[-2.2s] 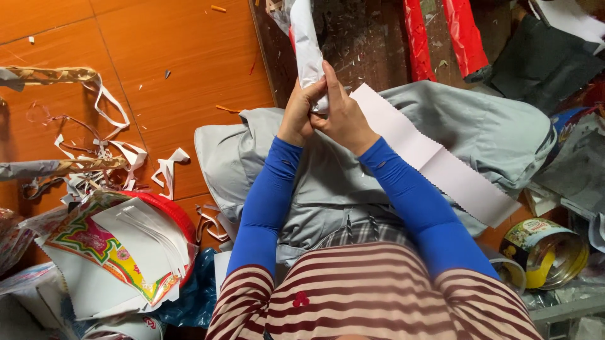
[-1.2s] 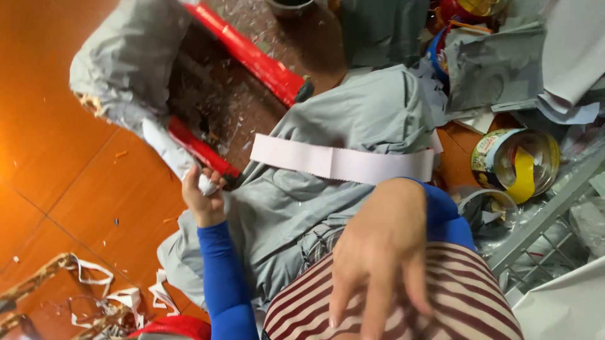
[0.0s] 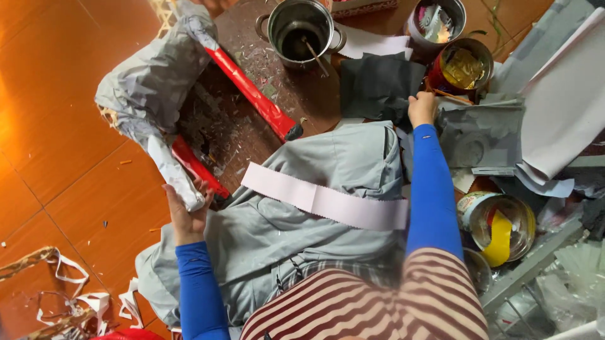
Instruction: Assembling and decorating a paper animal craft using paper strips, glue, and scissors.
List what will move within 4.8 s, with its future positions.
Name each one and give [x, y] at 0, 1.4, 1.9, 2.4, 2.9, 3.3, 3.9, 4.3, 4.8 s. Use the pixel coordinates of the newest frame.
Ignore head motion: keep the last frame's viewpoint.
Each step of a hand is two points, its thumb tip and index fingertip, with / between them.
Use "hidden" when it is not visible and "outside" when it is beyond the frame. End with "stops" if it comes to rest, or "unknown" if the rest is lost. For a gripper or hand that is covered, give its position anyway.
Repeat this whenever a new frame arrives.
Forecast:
paper-covered bamboo horse: [151, 85] [165, 174] [165, 174] [165, 174] [165, 174] [165, 174] [165, 174] [165, 174] [156, 159]
black paper sheet: [380, 87] [290, 177] [259, 195] [250, 230] [229, 205] [199, 196] [200, 192] [169, 196] [170, 190]
black paper sheet: hidden [321, 203] [392, 88] [346, 95] stops
left hand: [164, 187]/[189, 178] [290, 191]/[302, 188] [245, 218]/[256, 207] [245, 225]/[251, 214] [204, 219]/[215, 209] [192, 218]/[209, 204] [192, 206]/[206, 196] [188, 208]/[202, 193] [194, 186]/[195, 181]
right hand: [411, 96]/[418, 99] [313, 208]/[321, 195] [412, 105]/[418, 102] [280, 183]/[273, 172] [263, 179]/[262, 175] [240, 184]/[236, 180] [240, 173]/[230, 154] [198, 187]/[198, 182] [192, 172]/[196, 167]

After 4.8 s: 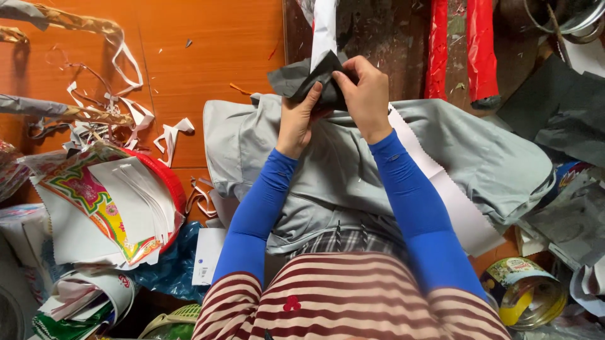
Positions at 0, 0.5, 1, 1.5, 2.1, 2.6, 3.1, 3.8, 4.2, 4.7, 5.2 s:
paper-covered bamboo horse: [324, 28] [326, 28] [329, 34] [328, 29] [318, 27] outside outside outside outside [323, 45] [320, 45]
black paper sheet: [314, 83] [320, 83] [333, 90] [338, 91] [344, 89] [339, 86] [324, 86] [318, 82] [326, 90] [328, 92] [325, 86]
left hand: [319, 86]/[316, 77] [320, 78]/[310, 68] [334, 71]/[308, 51] [343, 75]/[317, 42] [340, 78]/[328, 49] [340, 77]/[333, 60] [333, 72]/[335, 60] [313, 54]/[339, 54] [332, 64]/[342, 53] [341, 76]/[339, 68] [334, 70]/[330, 59]
right hand: [336, 71]/[343, 68] [325, 52]/[340, 21] [327, 58]/[340, 31] [329, 63]/[340, 40] [345, 137]/[345, 121] [354, 84]/[348, 73] [343, 58]/[360, 37] [311, 31]/outside [309, 15]/outside [359, 62]/[368, 40] [352, 94]/[361, 68]

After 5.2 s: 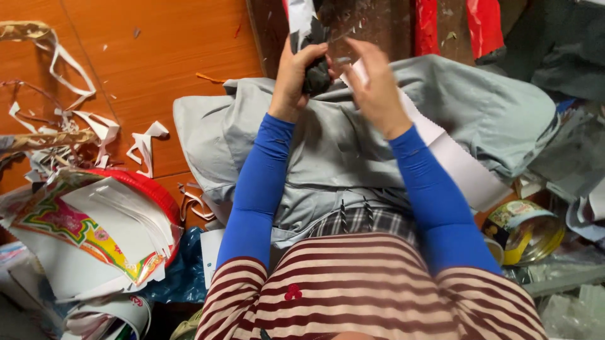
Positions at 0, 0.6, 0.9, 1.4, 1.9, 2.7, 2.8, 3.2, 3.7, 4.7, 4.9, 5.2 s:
paper-covered bamboo horse: [302, 17] outside outside outside outside outside outside outside outside outside outside outside
black paper sheet: [315, 64] [313, 57] [307, 59] [309, 47] [314, 50] [317, 74] [315, 74] [307, 82] [323, 77] [330, 76] hidden hidden
red paper strip with white back: [437, 142] [445, 131] [563, 54] [602, 21] outside [423, 44] [415, 36] [392, 25] [394, 18] [400, 24] [393, 18] [386, 21]
left hand: [322, 45]/[315, 32] [321, 42]/[316, 36] [316, 41]/[312, 37] [318, 33]/[314, 25] [322, 33]/[318, 25] [304, 22]/[320, 15] [310, 30]/[312, 12] [264, 31]/[293, 30] [300, 41]/[304, 33] [333, 51]/[319, 23] [336, 52]/[318, 22] [337, 45]/[320, 14]
right hand: [347, 70]/[353, 37] [397, 79]/[396, 65] outside outside outside [323, 60]/[314, 28] [319, 63]/[304, 36] [324, 66]/[304, 37] [362, 45]/[356, 63] [366, 40]/[370, 30] [367, 46]/[359, 47] [321, 62]/[326, 18]

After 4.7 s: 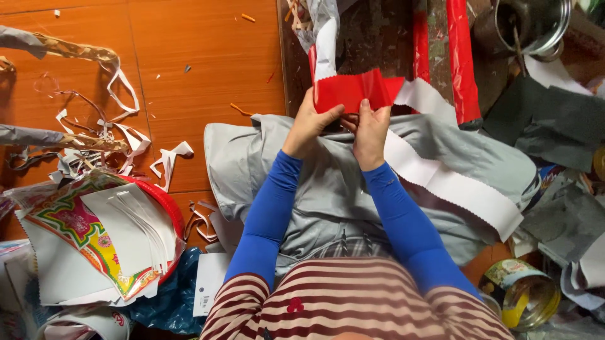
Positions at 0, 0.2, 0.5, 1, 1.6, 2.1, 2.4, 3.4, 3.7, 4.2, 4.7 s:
paper-covered bamboo horse: [326, 28] outside outside outside outside outside outside outside [370, 26] [318, 45] [323, 45]
red paper strip with white back: [392, 90] [387, 85] [384, 83] [367, 76] [364, 88] [350, 76] [346, 82] [307, 97] [327, 30] [387, 62] [370, 78]
left hand: [339, 104]/[329, 83] [341, 105]/[328, 82] [342, 100]/[330, 77] [311, 90]/[327, 81] [317, 100]/[290, 70] [321, 107]/[319, 135] [320, 106]/[323, 120] [281, 84]/[282, 84] [331, 54]/[331, 41] [339, 93]/[321, 76] [341, 103]/[323, 81]
right hand: [365, 100]/[369, 93] [366, 104]/[359, 104] [332, 107]/[338, 77] [323, 82]/[345, 61] [316, 84]/[313, 76] [315, 79]/[309, 77] [316, 78]/[313, 78] [322, 90]/[333, 72] [316, 116]/[323, 95] [346, 83]/[340, 86] [354, 97]/[344, 112]

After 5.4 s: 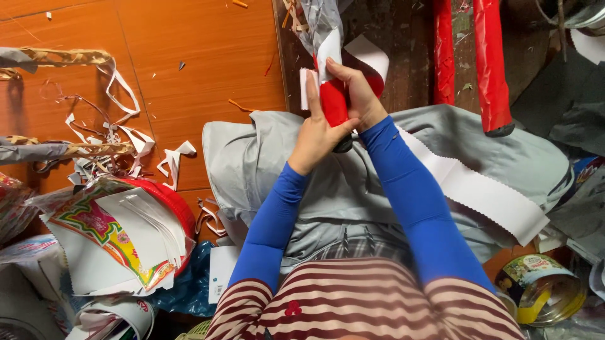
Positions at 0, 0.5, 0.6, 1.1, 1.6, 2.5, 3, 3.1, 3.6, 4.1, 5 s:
paper-covered bamboo horse: [326, 33] [325, 23] [325, 23] outside outside outside outside outside outside outside outside
black paper sheet: [343, 144] [333, 141] [331, 138] [343, 111] [343, 112] [358, 137] [346, 138] [343, 140] [340, 137] [347, 143] [339, 147]
red paper strip with white back: [354, 76] [285, 55] [301, 21] [391, 24] [361, 30] [351, 81] [307, 40] [312, 22] [376, 28] [340, 68] [330, 74]
left hand: [358, 123]/[305, 74] [257, 18]/[209, 4] [307, 1]/outside [336, 58]/[303, 40] [339, 76]/[310, 62] [365, 109]/[326, 51] [283, 1]/outside outside [348, 55]/[329, 34] [346, 60]/[319, 35] outside
right hand: [331, 59]/[317, 64] [321, 79]/[337, 45] [314, 90]/[331, 51] [348, 50]/[344, 57] [382, 29]/[366, 26] [335, 39]/[334, 57] [330, 44]/[336, 35] [323, 56]/[347, 24] [356, 34]/[348, 33] [344, 18]/[337, 16] [342, 22]/[315, 40]

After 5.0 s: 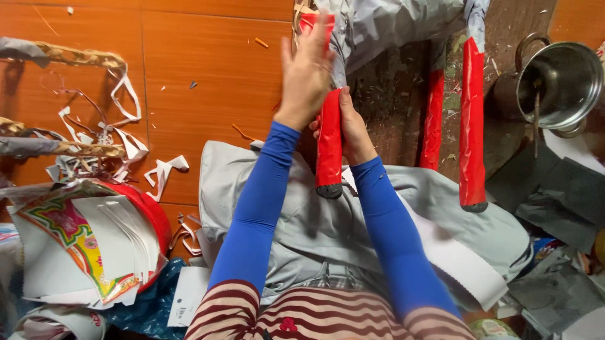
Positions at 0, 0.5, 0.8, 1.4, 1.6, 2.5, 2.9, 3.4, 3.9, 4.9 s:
paper-covered bamboo horse: [392, 21] [388, 29] [400, 25] [290, 47] [272, 30] outside outside [213, 24] [279, 117] [279, 117]
black paper sheet: [329, 191] [327, 195] [333, 197] hidden hidden [232, 182] [210, 200] [205, 217] [242, 191] [242, 191]
red paper strip with white back: [330, 123] [328, 126] [335, 123] [236, 103] [238, 107] [221, 105] [205, 121] [197, 136] [233, 140] [233, 140]
red paper strip with white back: [437, 244] [437, 244] [437, 244] [437, 244] [437, 244] [437, 244] [437, 244] [437, 244] [437, 244] [396, 210]
left hand: [340, 58]/[321, 17] [330, 28]/outside [333, 23]/outside [262, 185]/[227, 137] [265, 179]/[230, 139] [183, 118]/[128, 84] [88, 36]/[51, 13] [108, 79]/[100, 81] [343, 215]/[344, 198] [345, 182]/[350, 170]
right hand: [349, 89]/[323, 98] [349, 92]/[325, 103] [339, 150]/[338, 126] [348, 204]/[339, 145] [317, 190]/[329, 127] [263, 35]/outside [248, 41]/outside [285, 79]/outside [400, 204]/[415, 178] [422, 229]/[422, 225]

